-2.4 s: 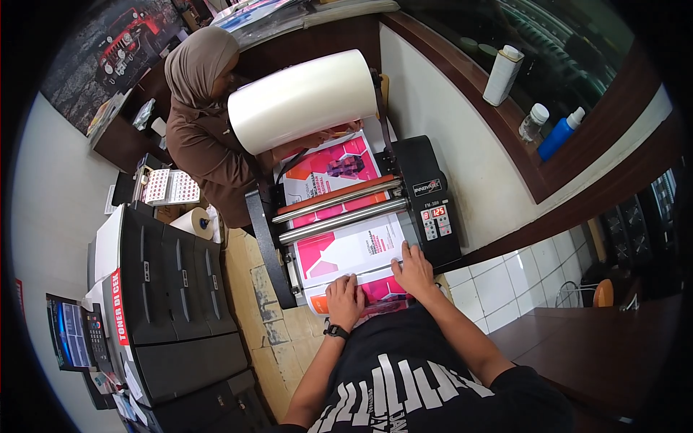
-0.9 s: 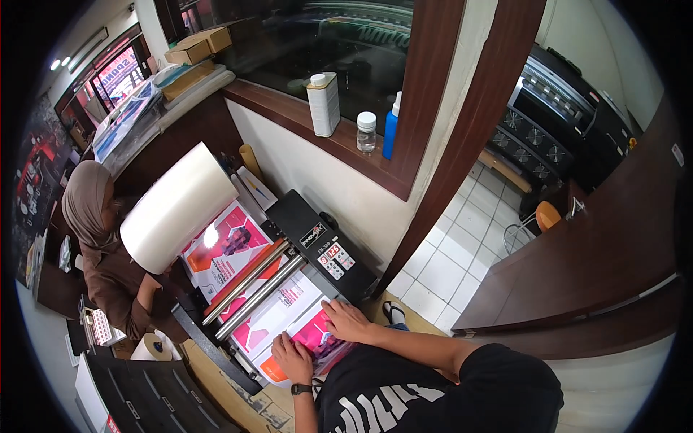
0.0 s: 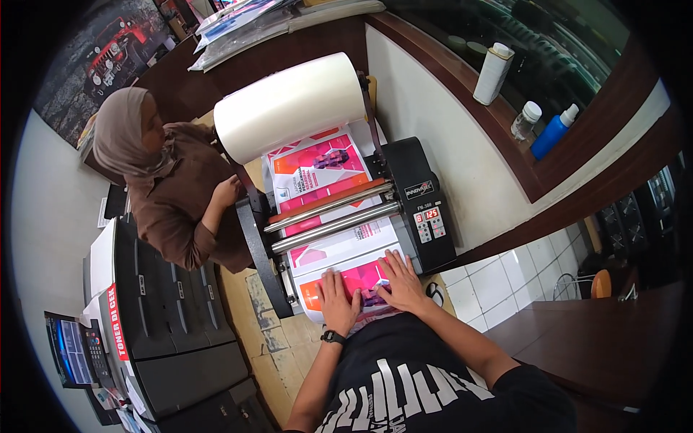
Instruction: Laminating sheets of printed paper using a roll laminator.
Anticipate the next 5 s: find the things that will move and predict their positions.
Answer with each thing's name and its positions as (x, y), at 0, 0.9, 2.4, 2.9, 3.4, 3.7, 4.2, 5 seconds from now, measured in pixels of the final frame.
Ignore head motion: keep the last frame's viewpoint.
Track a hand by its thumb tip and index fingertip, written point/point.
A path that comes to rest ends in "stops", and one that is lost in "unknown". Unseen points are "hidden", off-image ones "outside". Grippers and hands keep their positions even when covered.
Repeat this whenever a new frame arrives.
pink and white printed sheet: (357, 290) (353, 287) (355, 278) (355, 276) (357, 266) stops
right hand: (376, 288)/(382, 259) (374, 271)/(385, 244) (383, 246)/(397, 223) (379, 243)/(396, 220) (379, 239)/(397, 220) (373, 252)/(383, 232) (622, 170)/(644, 170) unknown

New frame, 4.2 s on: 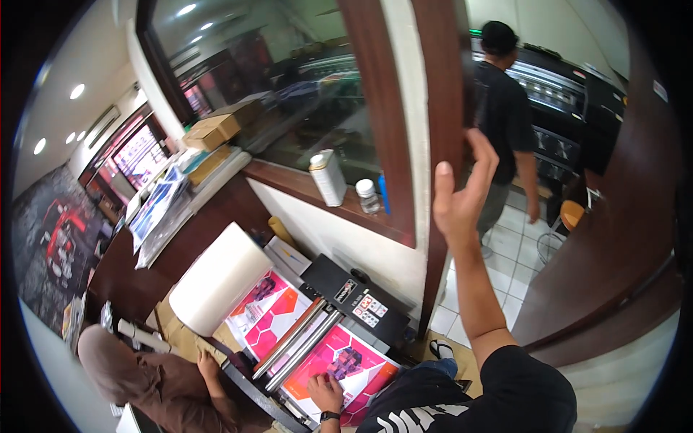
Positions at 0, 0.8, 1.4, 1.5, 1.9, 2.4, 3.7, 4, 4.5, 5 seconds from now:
left hand: (332, 378)/(324, 376) (352, 377)/(338, 372) (346, 377)/(330, 370) (347, 379)/(330, 371) (372, 392)/(360, 390) (372, 372)/(350, 362) (379, 389)/(354, 376) (378, 388)/(354, 374) (374, 387)/(350, 373) (372, 385)/(348, 371)
right hand: (445, 165)/(468, 138) (479, 18)/(458, 19) (462, 27)/(457, 25) (452, 23)/(441, 25) (467, 30)/(461, 38) (469, 25)/(437, 30) (471, 36)/(439, 49) (470, 36)/(436, 35) (467, 39)/(443, 43) (469, 40)/(432, 48)

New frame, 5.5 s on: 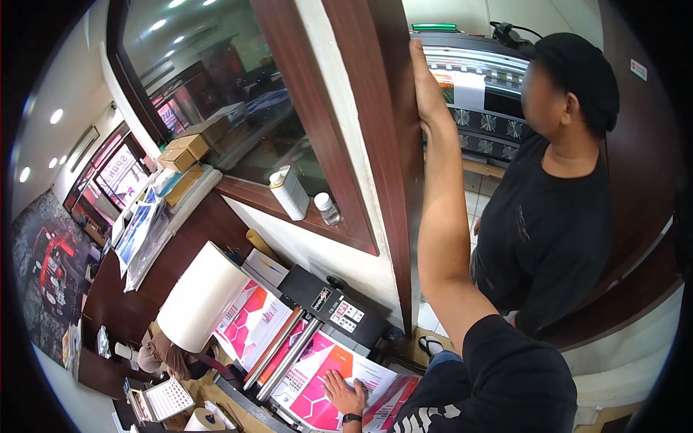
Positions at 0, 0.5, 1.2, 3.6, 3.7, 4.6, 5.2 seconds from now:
pink and white printed sheet: (322, 380) (318, 375) (316, 382) hidden (307, 370) hidden hidden
left hand: (357, 381)/(333, 372) (358, 385)/(331, 378) (371, 395)/(342, 387) unknown
right hand: (419, 40)/(394, 43) (412, 37)/(388, 39) (409, 44)/(390, 49) (417, 37)/(405, 53) (451, 53)/(438, 57) (137, 334)/(209, 216) (353, 264)/(388, 196)

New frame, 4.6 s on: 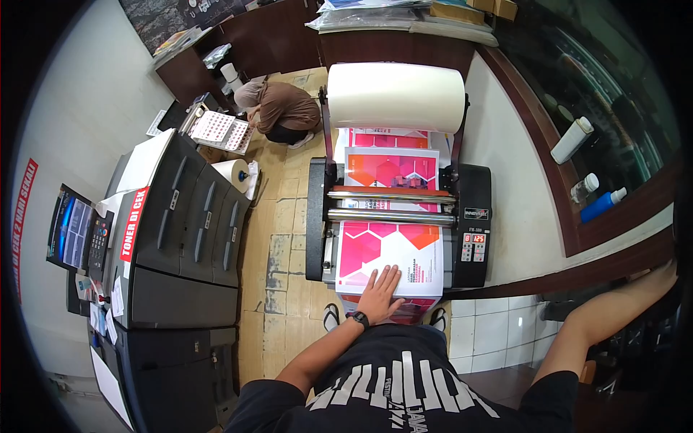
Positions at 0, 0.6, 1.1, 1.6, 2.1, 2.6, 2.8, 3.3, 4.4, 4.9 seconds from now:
pink and white printed sheet: hidden hidden (389, 224) (386, 219) (389, 211) (388, 209) (387, 207) (390, 204) (394, 188) (392, 184)
pink and white printed sheet: (403, 309) (403, 309) (403, 309) (399, 305) (397, 300) (398, 299) (397, 298) (394, 296) (392, 290) (390, 289)

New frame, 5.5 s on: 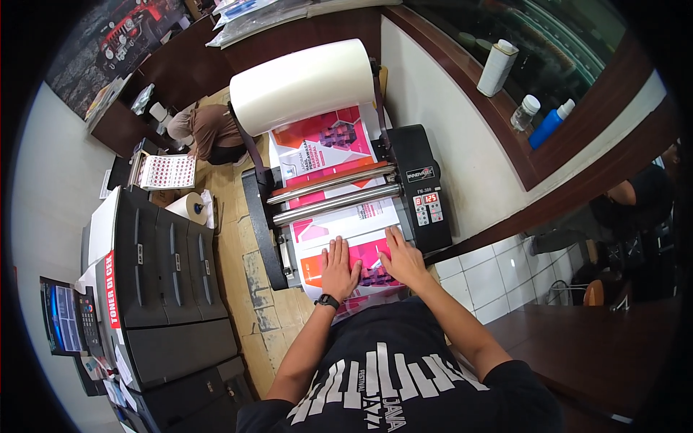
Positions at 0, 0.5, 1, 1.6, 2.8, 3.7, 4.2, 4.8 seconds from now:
pink and white printed sheet: (328, 168) (326, 160) (326, 158) (326, 150) stops
pink and white printed sheet: (360, 271) (357, 267) (357, 265) (356, 263) (356, 258) (353, 254) stops
right hand: (381, 254)/(391, 229) (380, 247)/(396, 224) (380, 243)/(395, 220) (380, 238)/(395, 214) (381, 231)/(397, 205) (375, 227)/(399, 206) (386, 229)/(405, 205) (607, 119)/(647, 153)

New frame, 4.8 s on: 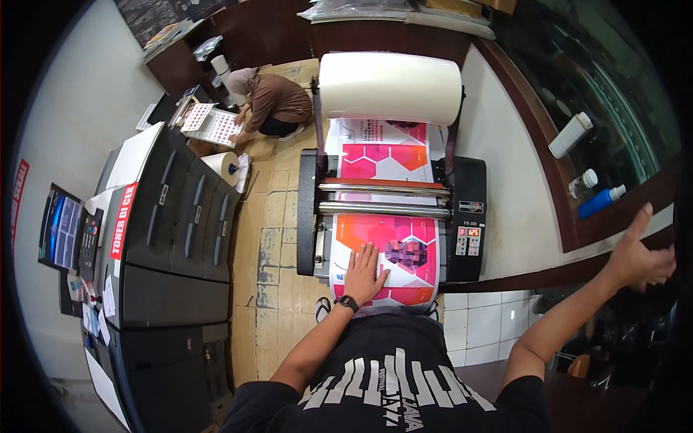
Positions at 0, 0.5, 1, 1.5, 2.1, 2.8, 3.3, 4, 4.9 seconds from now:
pink and white printed sheet: (384, 261) (382, 261) (383, 260) (382, 259) (381, 257) (392, 252) (401, 249) (387, 251) (376, 256)
right hand: (645, 206)/(669, 246) (652, 220)/(676, 252) (649, 230)/(668, 255) (608, 252)/(625, 264) (467, 197)/(469, 194) (463, 202)/(465, 199) (492, 213)/(494, 202) (470, 210)/(471, 198) (466, 208)/(466, 198)

